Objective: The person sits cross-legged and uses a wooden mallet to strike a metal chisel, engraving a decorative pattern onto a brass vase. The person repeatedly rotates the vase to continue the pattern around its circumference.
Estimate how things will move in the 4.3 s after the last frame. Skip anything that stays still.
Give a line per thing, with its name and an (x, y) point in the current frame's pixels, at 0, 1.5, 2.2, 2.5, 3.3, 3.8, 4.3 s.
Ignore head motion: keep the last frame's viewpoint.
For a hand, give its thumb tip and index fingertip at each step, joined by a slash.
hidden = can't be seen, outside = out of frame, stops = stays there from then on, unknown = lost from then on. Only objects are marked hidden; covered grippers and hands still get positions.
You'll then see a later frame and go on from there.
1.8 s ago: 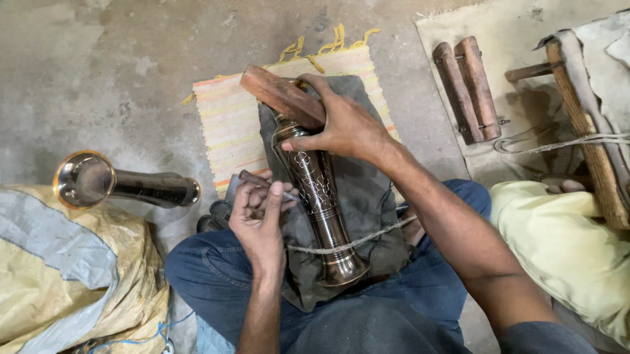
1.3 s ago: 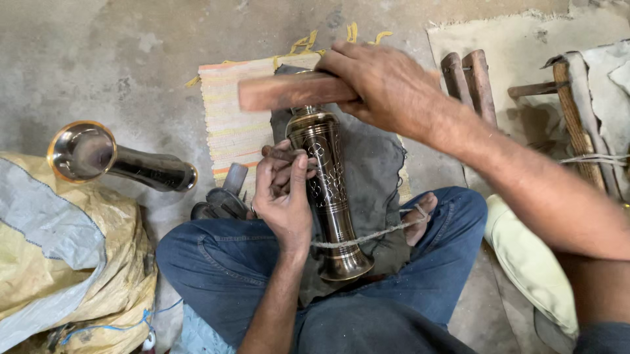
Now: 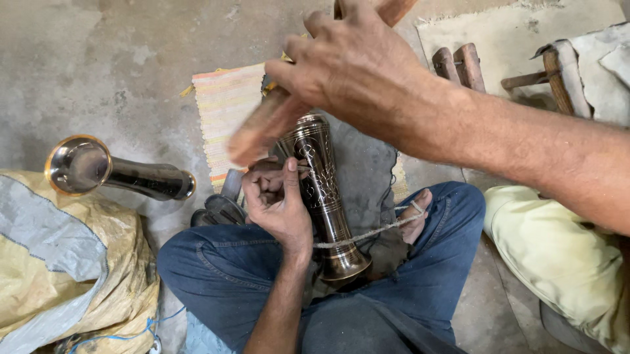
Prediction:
wooden mallet stick: (315, 84) (349, 80) (397, 136) (409, 164) (417, 169) (406, 177) (406, 144)
metal chisel: (276, 168) (295, 150) (348, 144) (361, 157) (366, 143) (363, 163) (335, 125)
left hand: (291, 163)/(274, 164) (310, 156)/(292, 147) (346, 163)/(346, 134) (355, 172)/(367, 154) (362, 160)/(369, 135) (357, 174)/(371, 158) (345, 141)/(346, 115)
right hand: (324, 77)/(290, 64) (357, 88)/(365, 62) (400, 146)/(409, 133) (406, 166)/(417, 157) (409, 177)/(426, 166) (409, 169)/(419, 167) (398, 158)/(414, 139)

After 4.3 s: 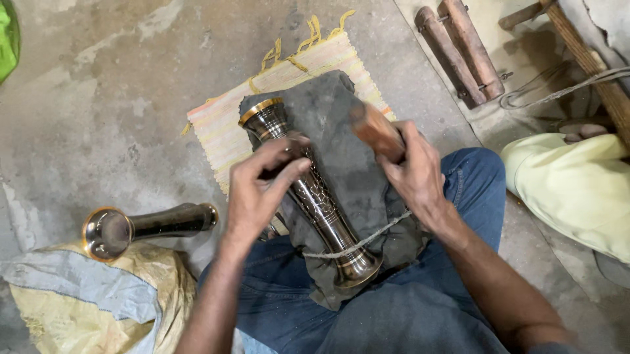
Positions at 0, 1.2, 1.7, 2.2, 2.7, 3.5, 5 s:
wooden mallet stick: (384, 138) (354, 103) (376, 123) (399, 171) (416, 175) (402, 178) (387, 159)
metal chisel: (293, 152) (291, 156) (328, 142) (348, 168) (346, 178) (343, 177) (337, 166)
left hand: (306, 166)/(302, 139) (311, 159)/(295, 139) (330, 161)/(322, 135) (342, 181)/(352, 161) (336, 187)/(349, 174) (337, 189)/(353, 174) (331, 176)/(339, 160)
right hand: (380, 153)/(390, 131) (370, 107)/(358, 82) (380, 144)/(380, 115) (387, 155)/(401, 155) (398, 148)/(421, 149) (393, 152)/(405, 153) (383, 152)/(391, 148)

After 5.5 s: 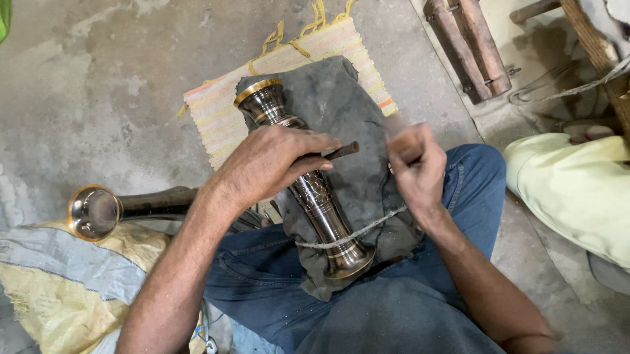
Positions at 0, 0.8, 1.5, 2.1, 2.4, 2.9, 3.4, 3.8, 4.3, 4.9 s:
wooden mallet stick: (407, 147) (307, 118) (310, 109) (278, 94) (326, 84) (364, 106) (399, 145) (395, 149) (409, 129) (375, 121)
metal chisel: (335, 154) (231, 147) (262, 162) (255, 160) (266, 153) (305, 137) (328, 159) (320, 152) (322, 152) (305, 145)
left hand: (330, 169)/(339, 146) (225, 146)/(221, 132) (277, 166)/(254, 148) (274, 162)/(251, 154) (286, 156)/(267, 142) (315, 159)/(307, 124) (325, 175)/(336, 148) (324, 172)/(333, 146) (315, 170)/(324, 142) (310, 166)/(310, 139)
right hand: (390, 144)/(399, 141) (290, 156)/(293, 99) (329, 121)/(311, 87) (287, 100)/(274, 70) (327, 78)/(304, 61) (378, 117)/(377, 101) (396, 147)/(405, 131) (385, 135)/(404, 130) (384, 127)/(405, 120) (391, 105)/(387, 107)

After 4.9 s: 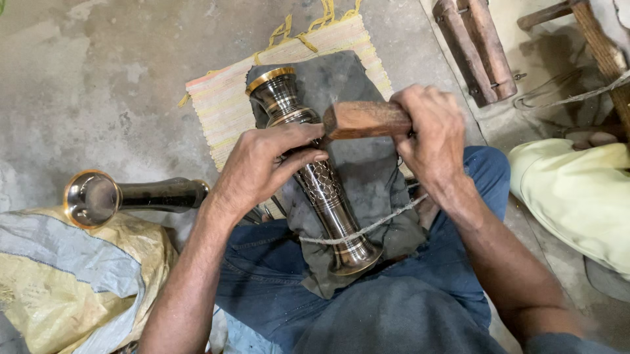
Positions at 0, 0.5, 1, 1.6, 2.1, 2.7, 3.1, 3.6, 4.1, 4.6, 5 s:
wooden mallet stick: (384, 119) (335, 83) (345, 71) (372, 96) (403, 123) (412, 121) (389, 94) (340, 64) (324, 54) (360, 73) (377, 106)
metal chisel: (317, 139) (272, 137) (278, 141) (304, 131) (327, 126) (338, 140) (317, 124) (268, 129) (272, 123) (291, 118) (323, 126)
left hand: (321, 160)/(322, 133) (291, 142)/(268, 128) (295, 143)/(276, 136) (326, 143)/(314, 124) (329, 151)/(332, 122) (331, 156)/(341, 130) (315, 148)/(310, 116) (286, 133)/(270, 120) (293, 134)/(271, 116) (311, 127)/(300, 113) (330, 145)/(331, 121)
right hand: (399, 104)/(396, 106) (351, 90)/(339, 59) (331, 62)/(324, 51) (389, 107)/(387, 82) (391, 126)/(405, 122) (403, 124)/(412, 115) (401, 95)/(400, 92) (346, 66)/(337, 34) (328, 63)/(322, 35) (372, 81)/(367, 54) (385, 109)/(387, 97)

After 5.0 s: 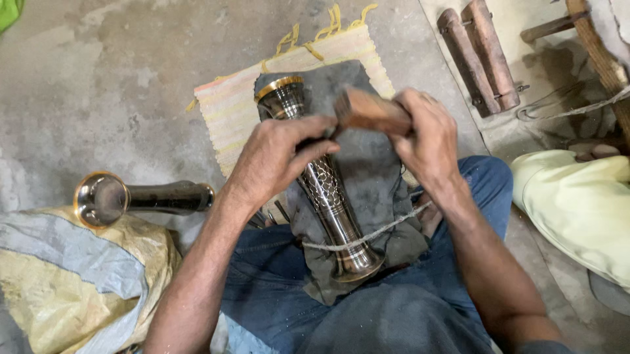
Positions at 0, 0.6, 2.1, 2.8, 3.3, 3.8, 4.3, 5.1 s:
wooden mallet stick: (382, 114) (399, 120) (349, 71) (331, 63) (370, 86) (412, 97) (404, 132) (372, 95)
metal chisel: (329, 134) (334, 119) (267, 136) (276, 133) (314, 115) (332, 127) (339, 135) (301, 124)
left hand: (335, 153)/(337, 128) (327, 144)/(328, 113) (283, 139)/(268, 120) (291, 139)/(272, 124) (323, 135)/(313, 102) (328, 148)/(332, 115) (332, 150)/(340, 121) (305, 143)/(293, 113)
right hand: (391, 117)/(392, 106) (397, 132)/(405, 110) (356, 76)/(346, 55) (328, 66)/(317, 44) (386, 99)/(389, 76) (396, 112)/(417, 105) (398, 119)/(410, 113) (386, 103)/(384, 80)

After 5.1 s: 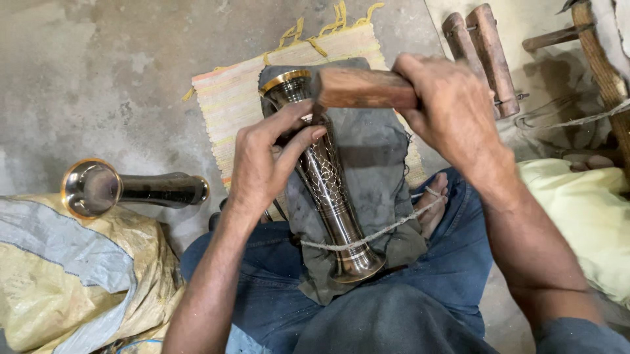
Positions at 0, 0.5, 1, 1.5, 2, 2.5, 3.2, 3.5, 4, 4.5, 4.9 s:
wooden mallet stick: (389, 90) (359, 53) (285, 42) (317, 37) (381, 80) (428, 91) (349, 45) (340, 50) (321, 40) (313, 95) (343, 62)
metal chisel: (315, 115) (288, 121) (265, 131) (274, 116) (318, 113) (334, 125) (280, 111) (282, 111) (278, 110) (244, 127) (280, 112)
left hand: (319, 134)/(308, 103) (300, 131)/(286, 107) (281, 134)/(262, 127) (290, 124)/(269, 107) (324, 132)/(316, 101) (328, 146)/(336, 116) (287, 122)/(276, 96) (293, 123)/(282, 97) (288, 123)/(273, 101) (256, 129)/(240, 117) (299, 120)/(276, 107)
right hand: (401, 99)/(403, 76) (365, 56)/(352, 40) (289, 31)/(280, 24) (326, 48)/(321, 22) (396, 86)/(405, 67) (413, 92)/(426, 84) (355, 59)/(358, 24) (347, 63)/(342, 31) (330, 44)/(321, 25) (303, 144)/(297, 56) (338, 98)/(347, 65)

